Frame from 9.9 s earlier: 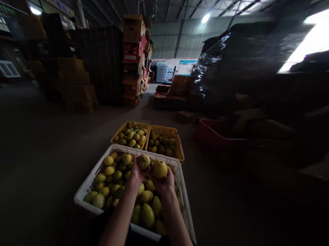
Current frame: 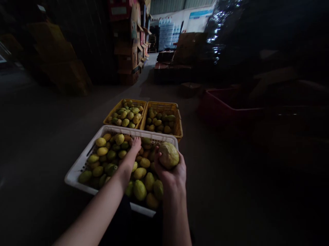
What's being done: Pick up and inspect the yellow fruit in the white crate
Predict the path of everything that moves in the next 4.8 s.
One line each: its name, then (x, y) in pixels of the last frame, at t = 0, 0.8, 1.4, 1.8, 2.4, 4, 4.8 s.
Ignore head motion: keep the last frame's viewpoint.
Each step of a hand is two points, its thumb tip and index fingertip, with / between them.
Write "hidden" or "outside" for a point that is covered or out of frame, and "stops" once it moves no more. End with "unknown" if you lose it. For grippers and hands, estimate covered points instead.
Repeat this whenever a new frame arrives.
large rough pale yellow-green fruit: (168, 155) (165, 152) (143, 150) (150, 147) (148, 147) outside outside
oval green-yellow fruit: hidden (143, 137) (120, 142) (131, 148) (133, 144) (79, 159) outside
left hand: (146, 144)/(143, 140) (143, 135)/(143, 134) (114, 133)/(119, 125) (125, 139)/(131, 132) (127, 137)/(130, 129) (72, 156)/(77, 147) outside
right hand: (174, 149)/(170, 144) (172, 145)/(169, 142) (146, 152)/(153, 146) (153, 147)/(158, 136) (157, 143)/(151, 135) (156, 245)/(150, 235) outside

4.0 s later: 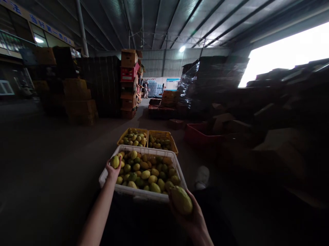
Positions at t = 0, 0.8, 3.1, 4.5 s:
large rough pale yellow-green fruit: (181, 200) (183, 227) hidden (158, 184)
oval green-yellow fruit: (115, 162) (126, 225) (141, 178) (142, 182)
left hand: (112, 158)/(113, 153) (126, 208)/(130, 207) (140, 174)/(143, 175) (139, 175)/(143, 177)
right hand: (180, 189)/(176, 187) (181, 214)/(177, 211) unknown

